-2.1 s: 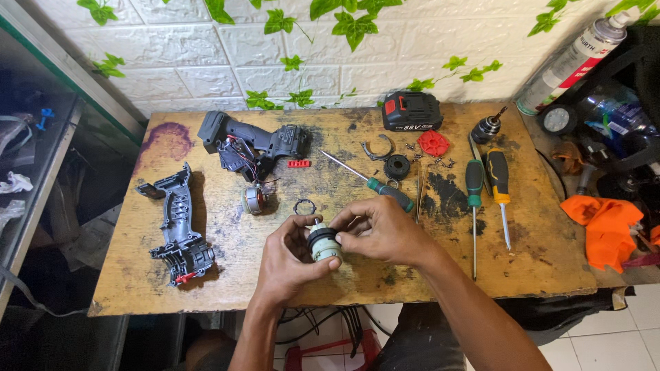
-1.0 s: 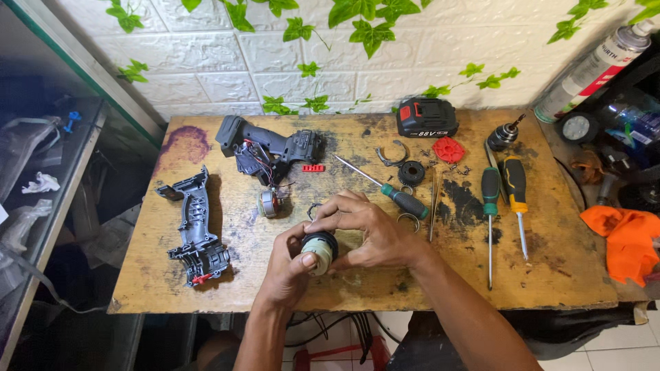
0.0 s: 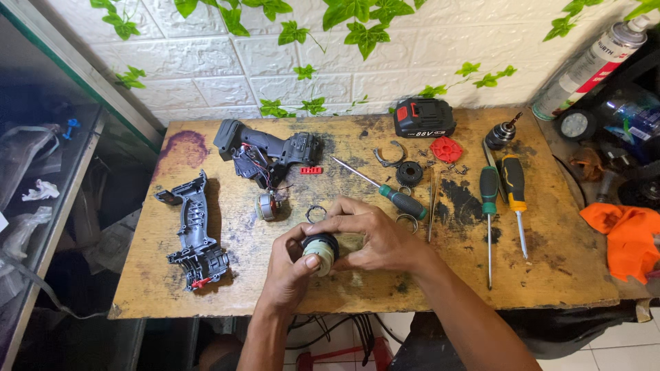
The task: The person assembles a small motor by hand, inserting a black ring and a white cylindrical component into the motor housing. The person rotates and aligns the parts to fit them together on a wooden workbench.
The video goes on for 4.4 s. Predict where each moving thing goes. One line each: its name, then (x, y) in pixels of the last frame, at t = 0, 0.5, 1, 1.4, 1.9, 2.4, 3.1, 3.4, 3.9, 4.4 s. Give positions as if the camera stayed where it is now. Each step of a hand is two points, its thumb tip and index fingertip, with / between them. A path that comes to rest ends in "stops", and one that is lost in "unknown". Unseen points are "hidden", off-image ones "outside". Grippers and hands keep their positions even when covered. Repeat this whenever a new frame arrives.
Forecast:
white cylindrical gearbox with black ring: (320, 253) (322, 253) (323, 253) (323, 253) (333, 252) (337, 253) stops
left hand: (314, 257)/(323, 240) (318, 261)/(328, 237) (322, 259)/(326, 239) (324, 261)/(327, 234) (345, 268)/(332, 231) (351, 273)/(333, 231) (358, 278)/(332, 228) (359, 278)/(333, 226) (353, 274)/(328, 224) (360, 274)/(331, 224)
right hand: (328, 262)/(308, 230) (331, 267)/(309, 233) (333, 265)/(311, 232) (346, 261)/(314, 230) (350, 248)/(338, 241) (351, 251)/(343, 240) (352, 275)/(347, 242) (350, 275)/(348, 240) (351, 242)/(346, 237) (338, 242)/(351, 237)

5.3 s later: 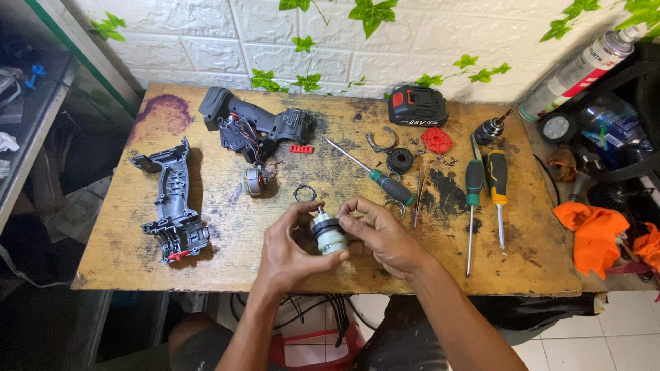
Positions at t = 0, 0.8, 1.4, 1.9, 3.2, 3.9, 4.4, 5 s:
white cylindrical gearbox with black ring: (329, 234) (322, 231) (323, 232) (319, 231) (323, 236) (324, 236) (325, 238) (314, 237)
left hand: (346, 256)/(321, 205) (334, 248)/(317, 204) (334, 251)/(317, 208) (327, 247)/(316, 205) (330, 250)/(320, 215) (334, 253)/(321, 216) (338, 258)/(323, 218) (315, 248)/(319, 218)
right hand: (339, 217)/(341, 218) (338, 229)/(329, 215) (340, 224)/(329, 213) (339, 218)/(327, 211) (341, 230)/(333, 219) (343, 229)/(333, 221) (343, 229)/(333, 220) (335, 243)/(313, 206)

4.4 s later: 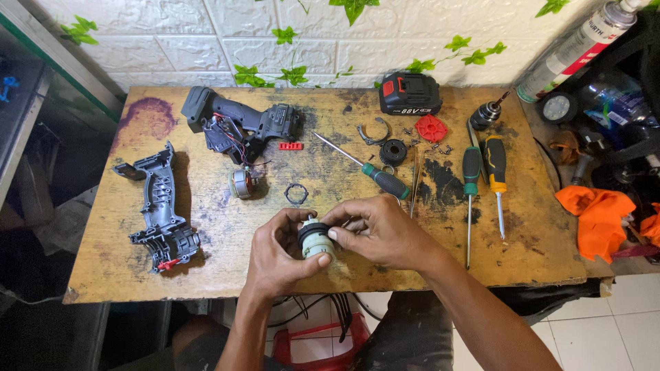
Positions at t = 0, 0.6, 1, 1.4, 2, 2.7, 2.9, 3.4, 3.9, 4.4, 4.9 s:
white cylindrical gearbox with black ring: (316, 240) (302, 241) (300, 246) (302, 247) (305, 247) (315, 247) stops
left hand: (330, 261)/(314, 218) (302, 253)/(309, 219) (301, 255)/(307, 225) (301, 255)/(307, 229) (308, 254)/(310, 227) (326, 258)/(320, 227) (326, 258)/(321, 227) (327, 256)/(318, 225) (325, 259)/(317, 223) (327, 261)/(318, 223) (326, 261)/(320, 213)
right hand: (333, 231)/(323, 222) (323, 247)/(298, 210) (313, 267)/(286, 220) (312, 265)/(285, 221) (319, 255)/(290, 222) (330, 232)/(311, 225) (329, 232)/(309, 223) (327, 236)/(313, 224) (331, 237)/(313, 227) (332, 238)/(315, 226) (323, 255)/(311, 217)

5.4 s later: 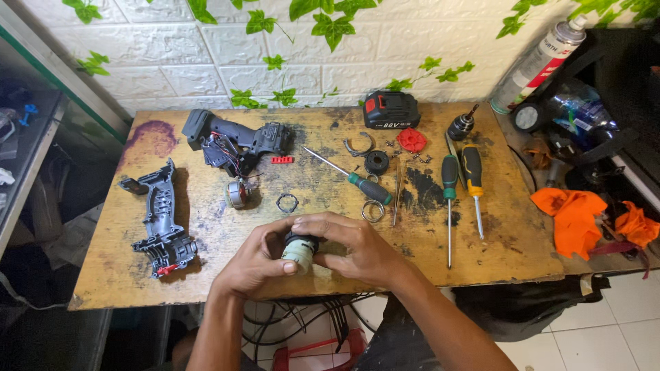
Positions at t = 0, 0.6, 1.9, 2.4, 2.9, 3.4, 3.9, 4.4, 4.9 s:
white cylindrical gearbox with black ring: (300, 249) (305, 237) (301, 232) (297, 234) (286, 239) stops
left hand: (300, 267)/(312, 220) (304, 252)/(296, 204) (304, 249)/(296, 229) (300, 253)/(288, 226) (290, 255)/(276, 232) (294, 257)/(281, 236) stops
right hand: (309, 257)/(293, 230) (316, 244)/(303, 214) (313, 241)/(296, 212) (316, 244)/(297, 216) (294, 252)/(281, 221) (305, 258)/(294, 224) (310, 260)/(298, 223) (310, 258)/(297, 222) (305, 257)/(293, 223)

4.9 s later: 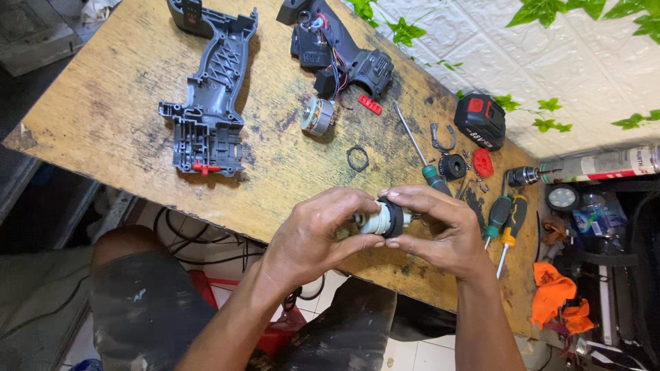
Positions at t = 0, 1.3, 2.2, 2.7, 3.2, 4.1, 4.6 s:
left hand: (379, 241)/(377, 213) (365, 226)/(370, 194) (366, 226)/(370, 189) (374, 230)/(369, 190) (380, 230)/(367, 190) (385, 231)/(367, 183) (384, 234)/(377, 188)
right hand: (386, 243)/(393, 200) (378, 230)/(379, 191) (368, 217)/(374, 183) (366, 229)/(376, 186) (388, 228)/(403, 191) (416, 214)/(413, 198) (421, 224)/(427, 197)

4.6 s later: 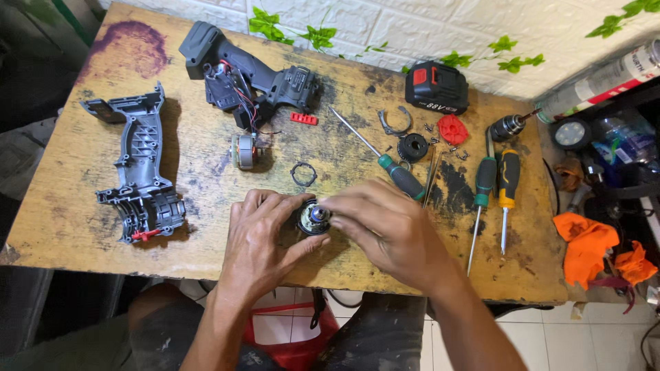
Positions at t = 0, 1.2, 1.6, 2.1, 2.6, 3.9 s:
right hand: (333, 225)/(322, 200) (323, 220)/(313, 212) (319, 220)/(314, 210) (321, 221)/(312, 213) (319, 215)/(313, 211) (319, 221)/(310, 210)

